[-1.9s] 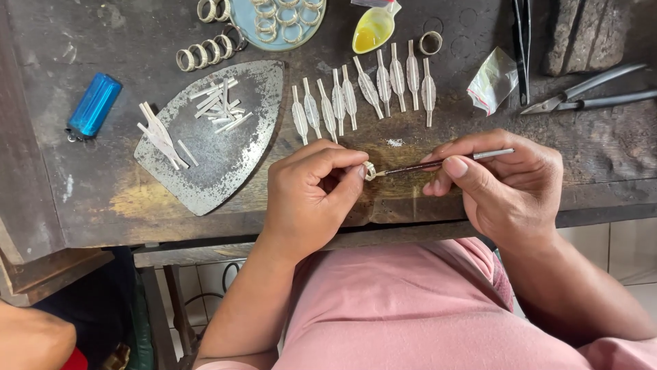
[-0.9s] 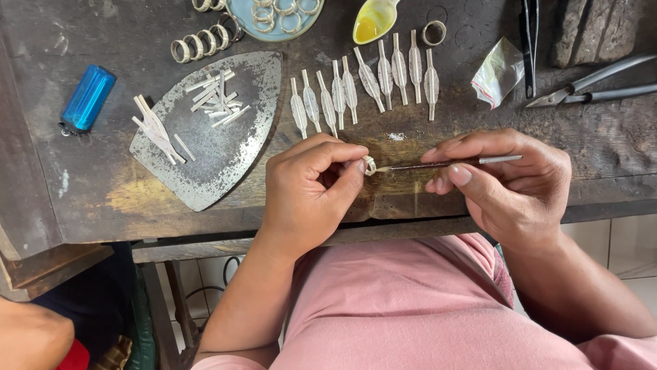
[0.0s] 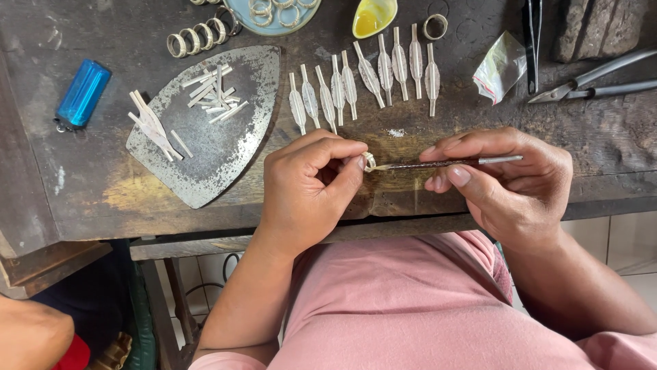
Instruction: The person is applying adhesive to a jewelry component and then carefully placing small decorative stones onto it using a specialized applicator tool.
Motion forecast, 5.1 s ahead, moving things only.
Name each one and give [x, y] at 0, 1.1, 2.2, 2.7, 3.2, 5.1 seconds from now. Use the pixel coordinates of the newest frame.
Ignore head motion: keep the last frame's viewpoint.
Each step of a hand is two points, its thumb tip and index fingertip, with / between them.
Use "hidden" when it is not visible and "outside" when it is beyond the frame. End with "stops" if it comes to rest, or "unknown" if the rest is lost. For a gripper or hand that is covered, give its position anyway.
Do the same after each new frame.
small silver ring: [369, 162] [368, 162] [369, 165] [370, 166] [360, 165] [334, 145]
thin brown applicator brush with silver end: [449, 162] [451, 161] [448, 159] [450, 159] [470, 147] hidden
left hand: [360, 156]/[366, 151] [360, 155]/[368, 150] [362, 157]/[368, 152] [364, 157]/[371, 152] [354, 162]/[362, 152] [334, 145]/[338, 131]
right hand: [449, 175]/[451, 152] [453, 171]/[452, 151] [451, 168]/[449, 151] [452, 165]/[449, 151] [480, 144]/[470, 141] outside/[584, 356]

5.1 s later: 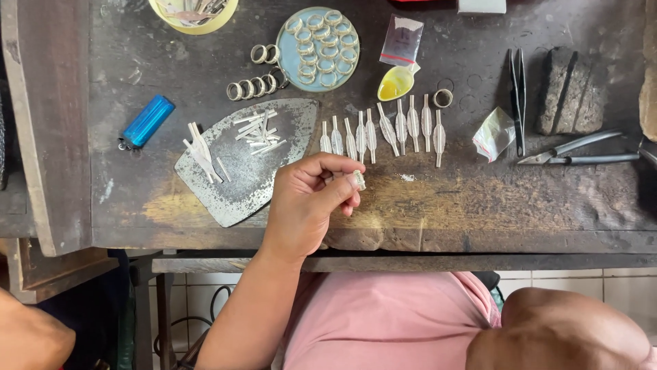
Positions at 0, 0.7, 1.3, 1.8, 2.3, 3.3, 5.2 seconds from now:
small silver ring: [358, 181] [384, 167] [405, 178] [395, 185] [377, 121] [368, 111] [373, 114]
thin brown applicator brush with silver end: hidden [449, 174] [452, 167] [441, 172] [478, 58] [460, 48] hidden
left hand: [358, 181]/[362, 170] [384, 182]/[377, 168] [397, 195]/[393, 175] [389, 189]/[391, 163] [375, 121]/[380, 109] [358, 107]/[366, 93] [363, 108]/[371, 100]
right hand: [598, 348]/[561, 345] [404, 180]/[396, 172] [408, 178]/[405, 181] [398, 171]/[384, 166] [487, 19]/[437, 34] [464, 37]/[432, 60] [512, 86]/[541, 154]

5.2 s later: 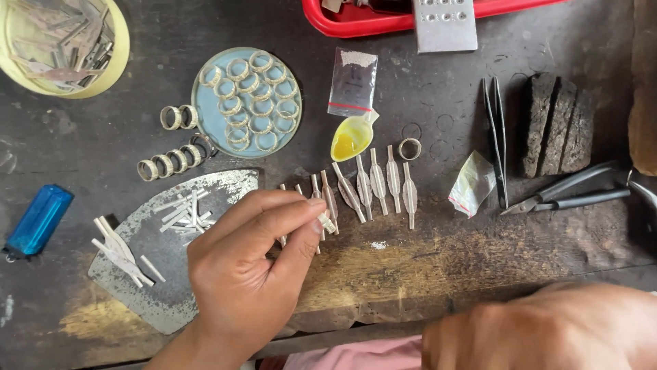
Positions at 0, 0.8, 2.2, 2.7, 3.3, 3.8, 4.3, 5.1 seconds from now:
small silver ring: [326, 222] [324, 227] [326, 229] [334, 248] [334, 254] [335, 255] [336, 254] [346, 250]
thin brown applicator brush with silver end: hidden [433, 108] [417, 111] [443, 211] [420, 214] [420, 213] [421, 216] [415, 122]
left hand: [312, 211]/[321, 206] [314, 220]/[322, 210] [320, 224]/[326, 215] [331, 234]/[332, 234] [326, 234]/[333, 244] [326, 235]/[335, 244] [327, 235]/[335, 244] [337, 234]/[343, 238]
right hand: outside [430, 106]/[416, 98] [414, 108]/[420, 108] [456, 198]/[454, 197] [431, 215]/[432, 203] [430, 217]/[425, 201] [431, 222]/[426, 201] [411, 122]/[414, 117]

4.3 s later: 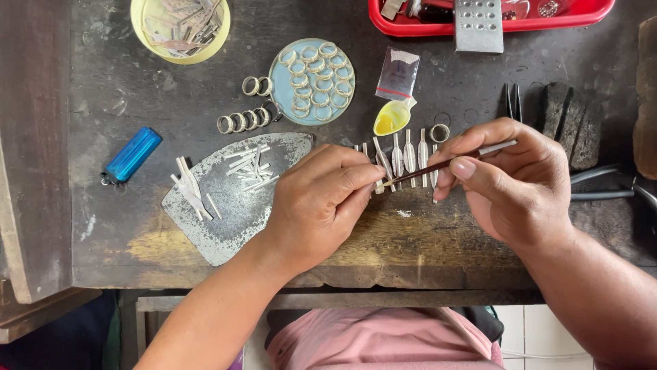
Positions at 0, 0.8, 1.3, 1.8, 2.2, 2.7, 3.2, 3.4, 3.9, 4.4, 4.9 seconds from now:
small silver ring: [379, 186] [386, 185] [382, 182] [377, 180] [378, 182] [378, 183] [378, 184] [377, 184] [376, 179] [377, 172] [376, 179]
thin brown applicator brush with silver end: [450, 163] [448, 103] [456, 102] [454, 154] [450, 156] [449, 158] [449, 158] [448, 158] [476, 122] [478, 134] [481, 217]
right hand: [457, 168]/[454, 152] [445, 102]/[447, 99] [454, 97]/[457, 95] [467, 154]/[465, 145] [456, 158]/[454, 145] [455, 161]/[454, 147] [456, 160]/[453, 145] [454, 160]/[451, 147] [479, 118]/[480, 116] [474, 121]/[479, 128] [477, 219]/[478, 207]

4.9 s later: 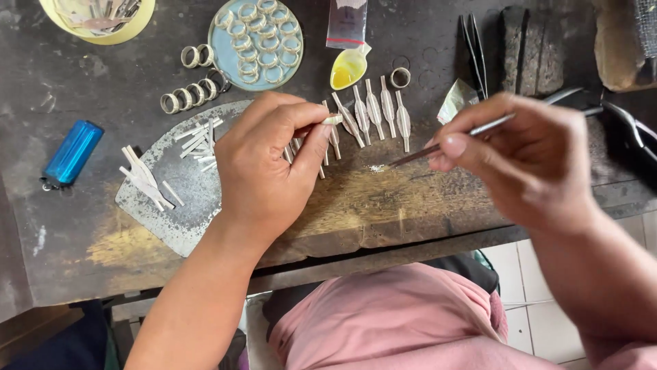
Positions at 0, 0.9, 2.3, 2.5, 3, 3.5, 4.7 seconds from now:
thin brown applicator brush with silver end: [448, 142] [448, 157] [400, 184] [401, 182] [433, 171] [421, 175] [445, 146]
right hand: [444, 144]/[444, 133] [448, 151]/[453, 153] [398, 212]/[389, 190] [389, 220]/[386, 181] [427, 169]/[406, 163] [412, 177]/[402, 158] [432, 148]/[438, 143]

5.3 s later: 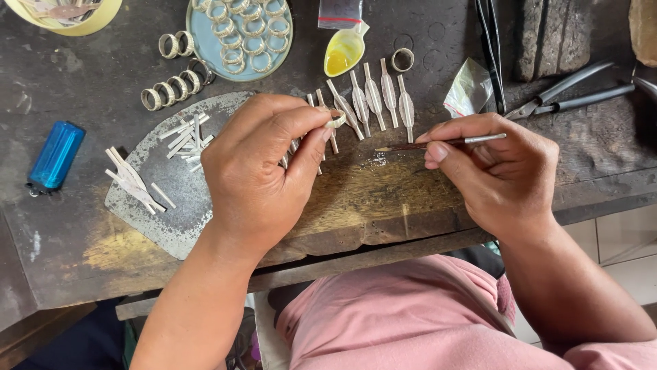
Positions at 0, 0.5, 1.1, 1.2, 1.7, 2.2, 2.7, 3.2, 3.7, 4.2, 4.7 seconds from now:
small silver ring: [336, 118] [335, 119] [336, 119] [336, 122] [339, 141] [364, 168] [376, 183] [377, 185] [381, 188] stops
thin brown applicator brush with silver end: [441, 143] [452, 144] [452, 143] [455, 140] [461, 144] [460, 155] [452, 161] [450, 164] [453, 167] [457, 173] [458, 178]
left hand: [326, 118]/[330, 115] [326, 117]/[329, 115] [326, 115]/[329, 115] [325, 117]/[328, 115] [329, 130]/[338, 123] [359, 155]/[364, 155] [371, 169]/[378, 173] [373, 172]/[381, 173] [376, 174]/[384, 176] stops
right hand: [429, 147]/[434, 141] [440, 146]/[445, 140] [440, 145]/[445, 140] [443, 142]/[447, 135] [451, 143]/[453, 137] [473, 153]/[465, 150] [461, 163]/[452, 157] [453, 168]/[447, 157] [452, 176]/[451, 159] [458, 186]/[465, 172] [457, 189]/[467, 186]

